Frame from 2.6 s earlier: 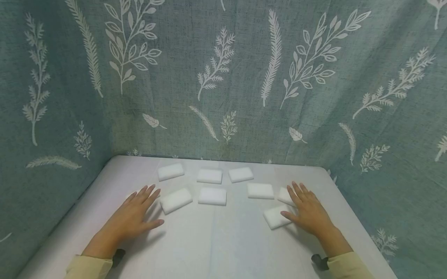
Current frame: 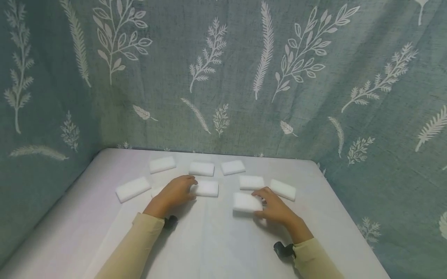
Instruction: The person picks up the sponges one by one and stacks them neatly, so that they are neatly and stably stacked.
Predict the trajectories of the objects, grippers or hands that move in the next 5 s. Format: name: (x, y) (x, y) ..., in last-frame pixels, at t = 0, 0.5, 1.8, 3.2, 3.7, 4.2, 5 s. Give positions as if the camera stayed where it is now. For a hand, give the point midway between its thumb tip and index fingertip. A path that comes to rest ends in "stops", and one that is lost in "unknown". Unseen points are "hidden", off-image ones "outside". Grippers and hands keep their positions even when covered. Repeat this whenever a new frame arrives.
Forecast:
white rectangular sponge: (248, 203) (235, 207) (226, 210) (225, 216) stops
white rectangular sponge: (205, 188) (205, 189) (212, 188) (225, 204) stops
left hand: (191, 189) (192, 190) (198, 189) (212, 204) stops
right hand: (247, 203) (234, 207) (228, 207) stops

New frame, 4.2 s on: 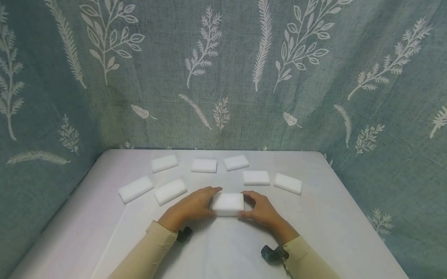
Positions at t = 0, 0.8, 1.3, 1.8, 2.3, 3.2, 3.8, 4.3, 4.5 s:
white rectangular sponge: (170, 191) (170, 191) (170, 191) (170, 191) (170, 191) (170, 191) (171, 195) (174, 194) (180, 195)
left hand: (214, 201) (213, 202) (214, 202) (214, 202) (212, 201) (169, 189) (161, 193) (164, 191) (169, 190)

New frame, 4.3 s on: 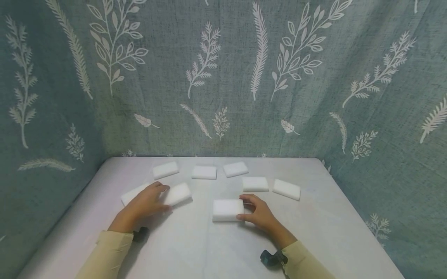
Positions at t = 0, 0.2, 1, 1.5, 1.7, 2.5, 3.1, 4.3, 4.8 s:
white rectangular sponge: (176, 195) (181, 194) (200, 191) (212, 194) (216, 194) (224, 198) (227, 201) stops
left hand: (166, 197) (170, 196) (190, 192) (201, 195) (205, 195) (212, 199) (217, 202) stops

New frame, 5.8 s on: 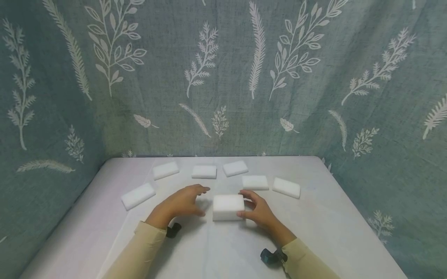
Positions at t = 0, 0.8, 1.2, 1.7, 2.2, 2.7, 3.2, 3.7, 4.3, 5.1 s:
white rectangular sponge: (138, 196) (138, 196) (138, 196) (140, 194) (140, 192) (149, 190) (158, 190) (169, 190) (177, 190) (187, 190)
left hand: (201, 201) (152, 191) (136, 193) (131, 197) (132, 194) (142, 191) (152, 190) (162, 190) (169, 190) (180, 191)

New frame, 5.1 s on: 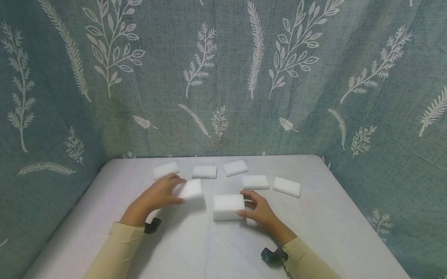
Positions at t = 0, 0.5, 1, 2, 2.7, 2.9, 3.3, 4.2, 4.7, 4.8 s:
white rectangular sponge: (187, 191) (194, 191) (200, 192) (212, 194) (219, 195) (221, 195) (224, 195) (229, 198) stops
left hand: (180, 192) (186, 192) (192, 192) (204, 193) (212, 195) (213, 195) (217, 196) (221, 198) stops

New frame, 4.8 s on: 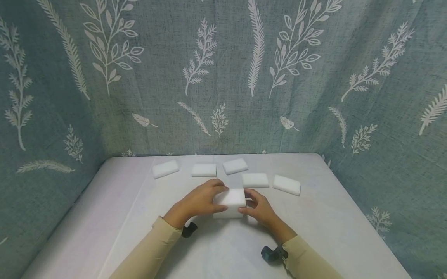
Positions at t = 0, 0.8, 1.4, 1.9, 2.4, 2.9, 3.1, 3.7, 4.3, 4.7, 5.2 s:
left hand: (222, 197) (218, 196) (218, 197) (218, 197) (217, 197) (217, 197) (217, 198) (203, 192) (176, 174) (164, 166) (160, 166)

